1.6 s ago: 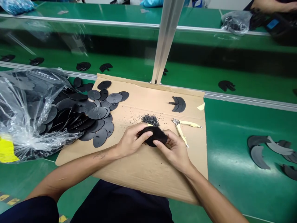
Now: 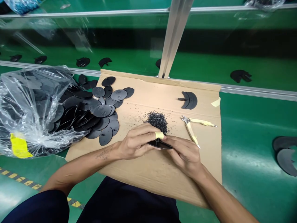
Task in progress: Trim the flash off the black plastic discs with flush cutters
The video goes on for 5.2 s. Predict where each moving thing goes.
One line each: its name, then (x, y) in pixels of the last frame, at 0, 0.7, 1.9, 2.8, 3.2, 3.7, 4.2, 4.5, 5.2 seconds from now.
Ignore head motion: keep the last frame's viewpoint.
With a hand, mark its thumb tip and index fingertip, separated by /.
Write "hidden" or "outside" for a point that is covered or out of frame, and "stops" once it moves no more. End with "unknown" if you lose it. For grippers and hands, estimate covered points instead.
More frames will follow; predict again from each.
yellow-handled flush cutters: (192, 124) (192, 124) (174, 140) (174, 141) (176, 137) (177, 139) (187, 147) (175, 140) (175, 143)
black plastic disc assembly: (160, 144) (152, 138) (154, 135) (155, 138) (153, 136) (155, 135) (160, 136) (160, 138) (163, 142)
left hand: (160, 145)/(167, 139) (160, 138)/(163, 128) (159, 137)/(160, 129) (160, 141)/(162, 135) (161, 141)/(164, 133) (158, 138)/(159, 133) (152, 131)/(160, 131) (152, 134)/(161, 131) (158, 141)/(163, 136)
right hand: (166, 146)/(158, 137) (171, 139)/(171, 127) (168, 142)/(166, 130) (170, 141)/(166, 132) (171, 139)/(168, 131) (168, 141)/(168, 131) (176, 142)/(171, 133) (173, 137)/(168, 129) (179, 136)/(170, 134)

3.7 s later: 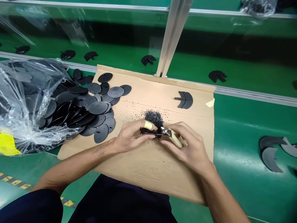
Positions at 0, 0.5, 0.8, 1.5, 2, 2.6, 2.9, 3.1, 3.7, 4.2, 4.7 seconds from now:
yellow-handled flush cutters: (173, 136) (183, 144) (171, 137) (171, 140) (183, 136) (177, 135) (179, 128) (180, 126) (182, 124) (185, 124) (185, 124)
black plastic disc assembly: (151, 132) (157, 133) (157, 135) (159, 139) (159, 134) (143, 96) (111, 36) (109, 49) (103, 55) stops
black curved plastic part: (91, 55) (91, 55) (91, 55) (91, 55) (91, 55) (91, 55) (91, 55) (91, 55) (86, 47) (161, 128) (175, 132)
left hand: (155, 135)/(156, 130) (148, 128)/(157, 128) (149, 131)/(158, 128) (155, 138)/(160, 133) (154, 133)/(162, 127) (143, 95)/(147, 97) (112, 47)/(117, 47) (108, 54)/(110, 54) (89, 41)/(85, 38) (158, 122)/(160, 123) (128, 84)/(124, 79)
right hand: (165, 138)/(165, 128) (172, 139)/(167, 130) (169, 135)/(165, 127) (175, 134)/(166, 131) (170, 135)/(171, 129) (174, 133)/(170, 128) (176, 127)/(171, 118) (176, 127)/(174, 118) (176, 123)/(177, 117) (167, 133)/(167, 117) (173, 132)/(168, 126)

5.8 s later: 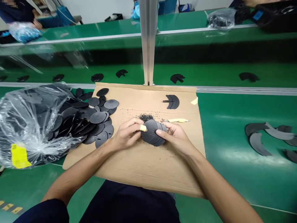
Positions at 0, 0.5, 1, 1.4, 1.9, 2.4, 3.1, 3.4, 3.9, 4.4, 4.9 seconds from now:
yellow-handled flush cutters: (175, 121) (175, 121) (175, 121) (175, 121) (175, 121) (175, 121) (170, 126) (168, 124) (160, 135) (162, 134) (157, 143)
black curved plastic part: (157, 133) (155, 133) (148, 134) (148, 136) (146, 141) (147, 139) (139, 130) (138, 129) (141, 131) (142, 132) (146, 134)
left hand: (141, 129)/(146, 129) (139, 130)/(146, 132) (147, 137)/(149, 126) (148, 137)/(149, 129) (147, 139)/(149, 132) (146, 138)/(151, 130) (145, 132)/(145, 124) (144, 132)/(145, 124) (145, 134)/(146, 128) (145, 134)/(149, 127) (143, 133)/(146, 132)
right hand: (156, 130)/(155, 130) (152, 129)/(156, 132) (150, 137)/(148, 135) (150, 139)/(147, 137) (153, 140)/(144, 136) (154, 140)/(145, 135) (161, 132)/(163, 120) (165, 127)/(163, 118) (154, 136)/(151, 125) (156, 132)/(157, 125) (153, 136)/(151, 133)

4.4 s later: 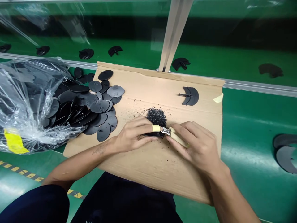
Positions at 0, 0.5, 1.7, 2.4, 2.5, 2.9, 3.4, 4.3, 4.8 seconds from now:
yellow-handled flush cutters: (174, 135) (169, 147) (173, 139) (182, 123) (182, 122) (182, 125) (184, 120) (186, 123) (186, 123)
black curved plastic part: (153, 134) (157, 137) (157, 140) (132, 53) (131, 54) (121, 55) stops
black curved plastic part: (115, 50) (115, 50) (115, 50) (115, 50) (115, 50) (112, 31) outside hidden (183, 152)
black plastic disc: (116, 91) (116, 91) (116, 91) (116, 91) (116, 91) (116, 91) (116, 91) (129, 90) (161, 132)
left hand: (156, 136)/(162, 129) (154, 136)/(158, 135) (153, 135)/(161, 134) (135, 56)/(133, 54) (135, 56)/(131, 55) (113, 47)/(112, 49) (113, 47)/(116, 44) (128, 91)/(126, 92) (164, 129)/(154, 127)
right hand: (169, 135)/(170, 126) (166, 141)/(164, 137) (179, 133)/(171, 131) (185, 122)/(184, 119) (184, 121)/(184, 120) (179, 122)/(181, 116) (185, 121)/(184, 115) (171, 133)/(167, 126) (168, 137)/(165, 128)

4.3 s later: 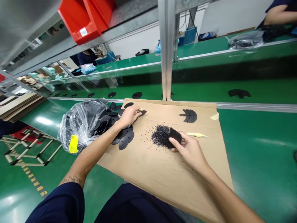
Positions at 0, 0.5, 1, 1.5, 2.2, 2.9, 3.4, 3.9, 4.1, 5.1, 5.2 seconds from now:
black curved plastic part: (174, 138) (168, 139) (165, 138) (164, 140) (163, 139) (160, 141) (158, 140) stops
black plastic disc: (142, 113) (162, 137) hidden hidden hidden hidden hidden hidden hidden hidden hidden
left hand: (141, 114)/(140, 114) (165, 136)/(159, 136) (163, 136)/(157, 138) (162, 137)/(158, 138) (164, 139)/(164, 139) (164, 144)/(164, 139) (164, 144)/(165, 136) (162, 144)/(167, 136) (163, 144)/(166, 140) (163, 145)/(166, 137) (163, 144)/(165, 137)
right hand: (169, 136)/(168, 136) (166, 139)/(166, 136) (163, 139)/(169, 143) (163, 138)/(170, 145) (165, 140)/(167, 145) (165, 145)/(160, 142) (165, 145)/(160, 141) (165, 145)/(160, 142) (165, 146)/(158, 141) (163, 145)/(158, 143) (163, 146)/(159, 143)

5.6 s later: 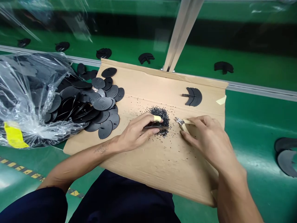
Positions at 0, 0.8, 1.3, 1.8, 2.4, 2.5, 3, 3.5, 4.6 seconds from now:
yellow-handled flush cutters: (185, 125) (176, 136) (178, 135) (180, 138) (191, 139) (186, 135) (178, 136) (179, 137) (179, 149)
black curved plastic part: (156, 126) (156, 132) (155, 133) (155, 131) (161, 135) (161, 135) (161, 136) (162, 134) (160, 135)
left hand: (160, 128)/(163, 121) (161, 138)/(163, 129) (160, 136)/(166, 129) (159, 134)/(158, 125) (150, 128)/(164, 128) (150, 128)/(164, 127) (154, 131)/(164, 130) (158, 133)/(165, 128) (163, 143)/(165, 125)
right hand: (182, 129)/(185, 118) (171, 139)/(169, 127) (172, 135)/(173, 126) (168, 139)/(173, 129) (179, 135)/(180, 130) (179, 132)/(177, 125) (177, 131)/(172, 126) (179, 132)/(174, 129) (177, 137)/(173, 136)

